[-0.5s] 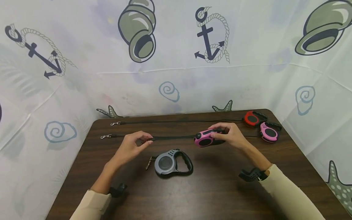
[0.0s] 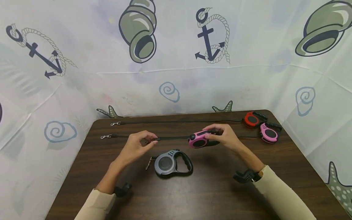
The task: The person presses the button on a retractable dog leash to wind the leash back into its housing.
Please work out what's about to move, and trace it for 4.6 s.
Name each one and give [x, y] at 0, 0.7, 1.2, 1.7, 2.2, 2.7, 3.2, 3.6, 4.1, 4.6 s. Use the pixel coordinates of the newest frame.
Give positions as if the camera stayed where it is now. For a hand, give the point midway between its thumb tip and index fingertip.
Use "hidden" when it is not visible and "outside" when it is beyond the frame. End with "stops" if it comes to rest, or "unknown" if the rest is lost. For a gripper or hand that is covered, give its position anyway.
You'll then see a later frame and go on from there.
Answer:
pink retractable dog leash: [202, 140] [193, 142] [190, 143] [189, 143] [192, 144] [201, 147] [209, 152] [210, 155] stops
left hand: [153, 141] [163, 142] [169, 142] [171, 143] [177, 144] [186, 145] [195, 150] [197, 153] stops
right hand: [200, 133] [191, 135] [187, 136] [187, 136] [190, 136] [198, 139] [207, 142] [208, 145] [207, 149] [207, 151]

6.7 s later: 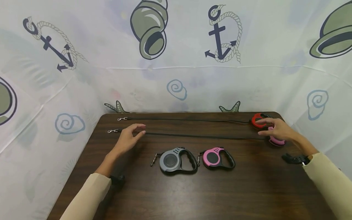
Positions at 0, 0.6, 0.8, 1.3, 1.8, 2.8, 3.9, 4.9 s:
left hand: [141, 129] [122, 128] [121, 129] [122, 130] [121, 131] [116, 135] [112, 138] [109, 136]
right hand: [253, 128] [266, 128] [267, 129] [267, 131] [269, 131] [273, 134] [273, 131] [279, 130]

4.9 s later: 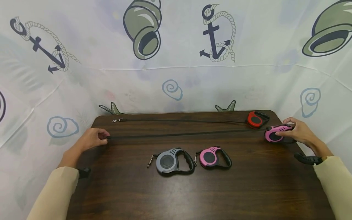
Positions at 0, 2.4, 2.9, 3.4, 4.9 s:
pink retractable dog leash: [278, 134] [277, 133] [277, 132] [275, 134] [263, 131]
left hand: [104, 139] [94, 140] [95, 139] [96, 139] [104, 135]

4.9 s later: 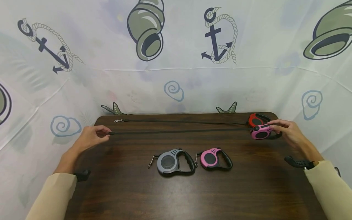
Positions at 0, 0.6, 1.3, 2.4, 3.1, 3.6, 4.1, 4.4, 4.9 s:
pink retractable dog leash: [264, 133] [256, 130] [249, 130] [237, 132] [230, 131] [226, 132] [222, 134] [218, 135] [212, 134]
left hand: [106, 134] [112, 133] [117, 132] [124, 130] [131, 130] [135, 130] [139, 131] [141, 132] [146, 133]
right hand: [264, 126] [257, 124] [249, 123] [237, 125] [231, 124] [226, 124] [222, 127] [218, 128] [211, 127]

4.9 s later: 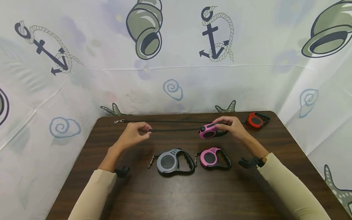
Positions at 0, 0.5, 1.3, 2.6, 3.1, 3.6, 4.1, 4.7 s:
pink retractable dog leash: [211, 131] [207, 128] [198, 130] [184, 132] [182, 132] [178, 135] [176, 134] [173, 139]
left hand: [146, 132] [152, 129] [158, 131] [165, 131] [165, 131] [164, 132] [163, 132] [160, 138]
right hand: [211, 124] [206, 120] [197, 122] [183, 124] [181, 123] [176, 124] [174, 125] [171, 132]

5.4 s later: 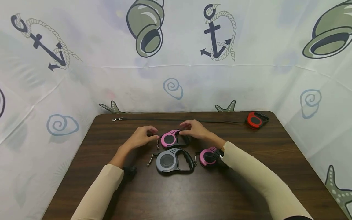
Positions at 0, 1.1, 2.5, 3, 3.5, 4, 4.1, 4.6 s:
left hand: [154, 134] [128, 122] [126, 125] [123, 125] [121, 123] [119, 125] stops
right hand: [176, 129] [228, 114] [247, 114] [251, 117] stops

